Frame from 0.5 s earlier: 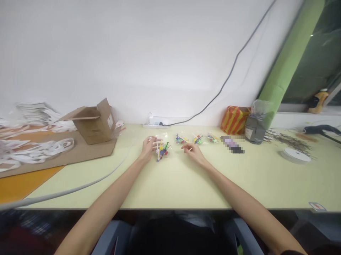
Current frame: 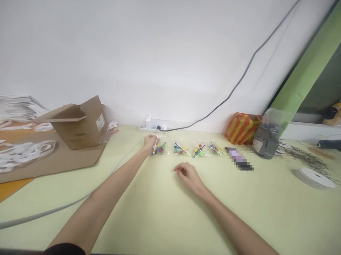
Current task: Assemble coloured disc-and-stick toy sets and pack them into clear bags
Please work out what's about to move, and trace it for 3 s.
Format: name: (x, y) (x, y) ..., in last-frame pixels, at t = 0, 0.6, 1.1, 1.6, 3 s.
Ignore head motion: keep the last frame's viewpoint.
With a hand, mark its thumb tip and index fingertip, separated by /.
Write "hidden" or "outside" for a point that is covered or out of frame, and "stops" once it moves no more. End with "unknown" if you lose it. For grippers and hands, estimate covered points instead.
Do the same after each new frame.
left hand: (157, 134)/(158, 136) (155, 139)/(155, 133) (155, 158)/(159, 164) (153, 169)/(151, 172) (157, 172)/(161, 173)
right hand: (181, 172)/(174, 173) (174, 182)/(168, 180) unknown

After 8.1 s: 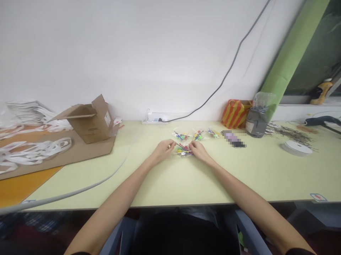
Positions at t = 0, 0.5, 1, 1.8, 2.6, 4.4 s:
clear plastic toy bag: (182, 149) (181, 149) (181, 145) (184, 138) (178, 138) hidden
left hand: (175, 144)/(176, 148) (167, 146)/(167, 150) (168, 147)/(168, 150) (174, 143)/(174, 145) (176, 139)/(174, 134) unknown
right hand: (190, 145)/(190, 150) (190, 142)/(192, 145) (190, 138)/(191, 142) (199, 133)/(200, 138) (185, 141)/(185, 142) (212, 135)/(204, 133)

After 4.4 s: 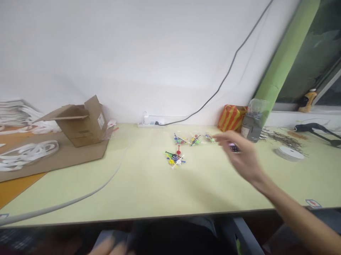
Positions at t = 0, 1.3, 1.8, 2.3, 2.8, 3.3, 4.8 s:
yellow toy disc: (172, 162) (172, 162) (172, 162) (172, 162) (172, 162) (172, 161) (180, 152)
yellow toy stick: hidden (170, 165) (170, 165) (170, 165) (170, 165) (173, 164) (180, 152)
blue toy stick: (182, 161) (182, 161) (182, 161) (182, 161) (182, 161) (180, 159) (200, 155)

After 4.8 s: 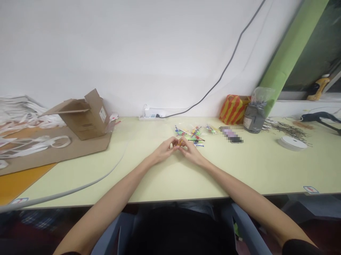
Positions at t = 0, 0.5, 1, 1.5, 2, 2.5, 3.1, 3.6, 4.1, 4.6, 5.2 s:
yellow toy disc: (180, 143) (178, 143) (176, 145) (175, 146) (174, 143) (173, 148) stops
yellow toy stick: (181, 143) (177, 150) (181, 152) (178, 153) (179, 151) (179, 151) (178, 153) stops
white toy disc: (179, 153) (179, 153) (179, 153) (179, 153) (179, 153) (179, 153) (179, 153) (179, 153) (194, 144) (188, 146) (188, 146)
white toy stick: (176, 156) (176, 156) (176, 156) (176, 156) (176, 156) (176, 156) (176, 156) (176, 156) (192, 144) (184, 147) (183, 147)
left hand: (180, 146)/(180, 146) (179, 145)/(177, 150) (175, 145)/(173, 146) (173, 146)/(172, 147) (173, 146)/(176, 146) (174, 148)/(175, 150) (174, 148)/(175, 150) (174, 148)/(175, 150) (175, 146)/(175, 149) (178, 160)/(181, 146) (179, 156)/(179, 146)
right hand: (178, 147)/(179, 146) (178, 143)/(178, 146) (178, 144)/(180, 146) (179, 147)/(179, 144) (180, 151)/(178, 152) (179, 150)/(177, 151) (178, 152)/(175, 152) (178, 152)/(174, 152) (193, 144)/(193, 145) (187, 147)/(186, 148) (187, 147)/(187, 148)

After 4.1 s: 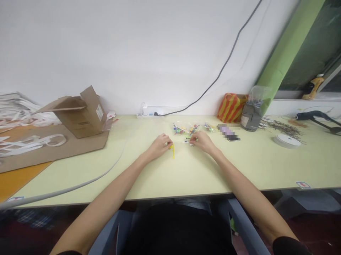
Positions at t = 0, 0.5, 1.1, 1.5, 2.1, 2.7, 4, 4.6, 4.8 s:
white toy disc: (192, 142) (186, 144) (186, 144) (179, 143) (178, 140) (166, 139) (169, 142) stops
white toy stick: (190, 142) (182, 145) (181, 145) (180, 143) (180, 142) (180, 146) (183, 151) (181, 151) (180, 151)
left hand: (173, 144)/(173, 147) (176, 158)/(179, 144) (177, 154)/(177, 144) (181, 151)/(180, 144) (179, 145)/(180, 146) (169, 140)/(169, 140) (170, 142)/(170, 142) stops
right hand: (191, 142)/(191, 143) (185, 145)/(184, 146) (185, 145)/(185, 146) (180, 141)/(182, 143) (181, 140)/(182, 143) (181, 145)/(183, 147) (182, 148)/(181, 149) (179, 148)/(179, 148) (179, 147)/(178, 148)

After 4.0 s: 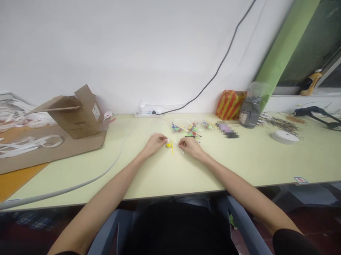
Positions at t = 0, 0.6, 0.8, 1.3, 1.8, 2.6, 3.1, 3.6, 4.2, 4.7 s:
blue toy disc: hidden hidden hidden hidden hidden hidden (188, 140) (180, 138) (174, 138) (175, 138)
blue toy stick: (197, 142) (197, 142) (197, 142) (197, 142) (197, 142) (189, 140) (183, 142) (178, 139) (173, 137) (177, 140)
left hand: (168, 140)/(169, 140) (169, 140)/(170, 141) (169, 140)/(170, 141) (169, 140)/(171, 141) (166, 138)/(168, 140) (165, 138)/(168, 140) (168, 138)/(170, 141) (175, 143)/(178, 136) (176, 143)/(175, 142) (177, 143)/(177, 141)
right hand: (180, 146)/(179, 147) (178, 146)/(177, 147) (177, 146)/(177, 147) (177, 146)/(176, 146) (175, 146)/(174, 147) (189, 138)/(189, 138) (186, 144)/(186, 141) (180, 137)/(177, 136) (174, 141)/(177, 141) (176, 140)/(178, 140)

